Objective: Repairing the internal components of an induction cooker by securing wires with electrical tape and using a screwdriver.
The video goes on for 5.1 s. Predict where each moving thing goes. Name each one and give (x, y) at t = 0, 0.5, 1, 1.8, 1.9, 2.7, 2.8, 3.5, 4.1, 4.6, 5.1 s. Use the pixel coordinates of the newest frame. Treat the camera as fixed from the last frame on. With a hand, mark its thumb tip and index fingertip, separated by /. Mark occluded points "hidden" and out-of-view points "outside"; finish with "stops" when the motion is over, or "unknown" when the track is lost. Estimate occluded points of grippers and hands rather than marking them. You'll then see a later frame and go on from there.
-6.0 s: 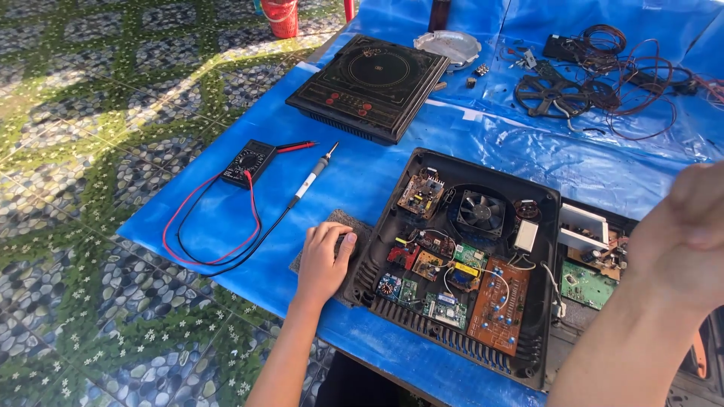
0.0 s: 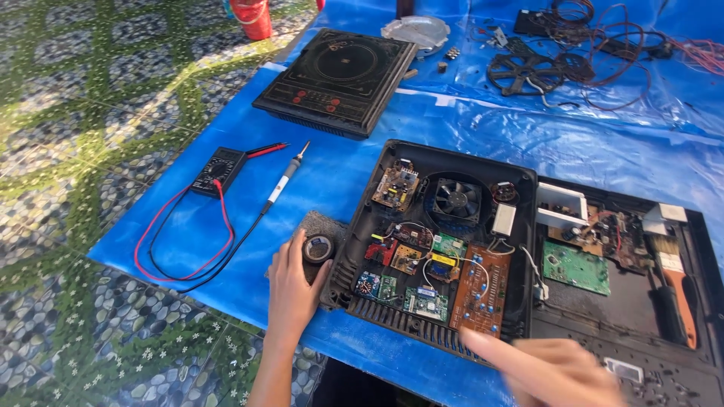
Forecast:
roll of black electrical tape: (317, 250) (355, 277) (563, 223) (586, 212) (584, 208) (591, 234) (594, 235) (596, 236) (594, 233) (574, 218) (567, 218)
left hand: (329, 262)/(303, 230) (384, 291)/(342, 255) (536, 255)/(545, 181) (545, 203)/(562, 186) (552, 206)/(564, 191) (558, 222)/(562, 223) (557, 224)/(562, 227) (567, 234)/(575, 229) (580, 239)/(584, 217) (558, 213)/(554, 205) (543, 206)/(542, 203)
right hand: outside/(501, 354) (426, 307)/(423, 274) (587, 217)/(569, 212) (620, 200)/(589, 195) (616, 196)/(584, 179) (624, 202)/(600, 202) (625, 204)/(604, 203) (616, 205)/(588, 210) (612, 202)/(590, 206) (596, 232)/(570, 191) (545, 248)/(558, 198)

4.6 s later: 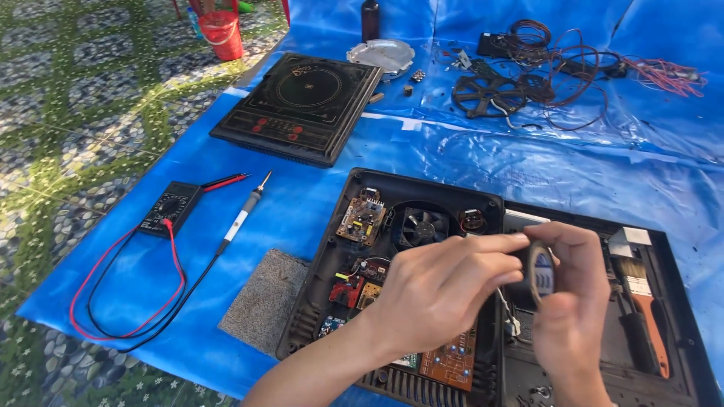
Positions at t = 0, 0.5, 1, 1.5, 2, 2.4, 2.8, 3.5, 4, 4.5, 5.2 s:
roll of black electrical tape: (534, 275) (526, 276) (554, 284) (544, 284) (537, 287) (534, 290) (541, 291) (532, 262) (532, 282) (530, 255) outside
left hand: (516, 274)/(511, 266) (499, 268)/(498, 264) (522, 304)/(533, 249) (525, 291)/(523, 273) (510, 282)/(525, 276) (511, 276)/(518, 274) (517, 279)/(529, 257) (499, 249)/(507, 242) (489, 246)/(496, 249) (491, 245)/(496, 239) (516, 360)/(523, 361)
right hand: (558, 293)/(531, 235) (507, 308)/(519, 243) (540, 326)/(541, 243) (519, 330)/(546, 240) (511, 331)/(535, 242) (510, 335)/(525, 247) (514, 333)/(527, 246) (527, 299)/(509, 224) (537, 325)/(504, 244) (532, 282)/(531, 220) outside

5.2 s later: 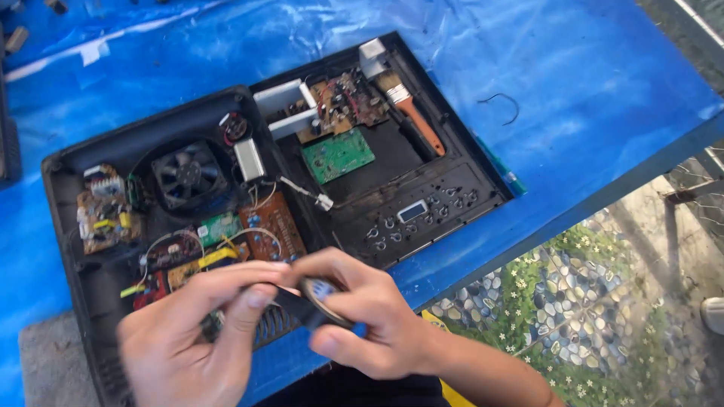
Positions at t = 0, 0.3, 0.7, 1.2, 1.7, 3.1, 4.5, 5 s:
roll of black electrical tape: (324, 303) (379, 385) (386, 333) (387, 320) (389, 313) (400, 292) (417, 296) (408, 300)
teal-handled craft knife: (501, 172) (501, 172) (501, 172) (501, 172) (501, 172) (501, 172) hidden (416, 273)
left hand: (264, 279)/(276, 270) (299, 340)/(311, 337) (319, 357)/(333, 348) (348, 339)/(340, 319) (357, 327)/(358, 311) (367, 323)/(367, 326) (384, 319)/(396, 321) (382, 321)/(393, 322)
right hand: (319, 336)/(306, 327) outside/(392, 402) (397, 340)/(399, 335) (385, 333)/(387, 316) (388, 335)/(387, 310) (403, 309)/(398, 291) unknown

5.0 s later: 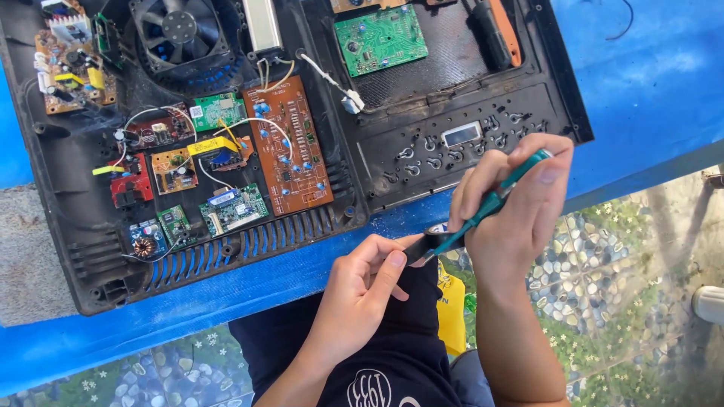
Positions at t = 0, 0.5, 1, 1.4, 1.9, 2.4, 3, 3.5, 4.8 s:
roll of black electrical tape: (442, 236) (438, 239) (430, 241) (441, 237) (442, 238) (434, 236) (422, 233) stops
teal-handled craft knife: (489, 205) (460, 192) (528, 245) (459, 242) (458, 240) (418, 238) (447, 196) (451, 213) (406, 256)
left hand: (404, 255)/(416, 258) (397, 258)/(392, 267) (389, 258)/(407, 248) (390, 259)/(390, 272) (382, 257)/(369, 276) (381, 261)/(393, 244) (377, 258)/(374, 268) (375, 254)/(371, 264) (373, 253)/(363, 266)
right hand: (548, 165)/(509, 159) (427, 187)/(459, 156) (468, 302)/(476, 211) (440, 259)/(432, 234) (444, 261)/(441, 235) (406, 255)/(410, 222) (489, 185)/(440, 188) (483, 191)/(458, 211) (392, 244)/(422, 271)

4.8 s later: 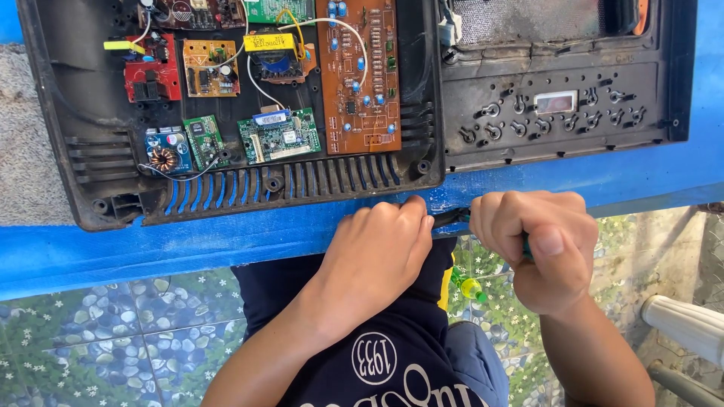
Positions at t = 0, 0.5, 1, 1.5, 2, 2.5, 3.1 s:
teal-handled craft knife: (523, 240) (523, 239) (521, 231) (520, 228) (552, 222) (593, 213) outside
cut strip of black tape: hidden hidden hidden hidden (380, 286) (492, 314) (513, 278)
left hand: (428, 219)/(410, 231) (431, 215)/(412, 232) (429, 233)/(405, 251) (407, 243)/(392, 257) (351, 296)/(350, 302) (493, 320)/(491, 283) (511, 288)/(506, 258)
right hand: (537, 227)/(524, 259) (537, 222)/(528, 255) (538, 212)/(526, 248) (540, 206)/(523, 245) (527, 198)/(519, 237) outside/(614, 229) outside

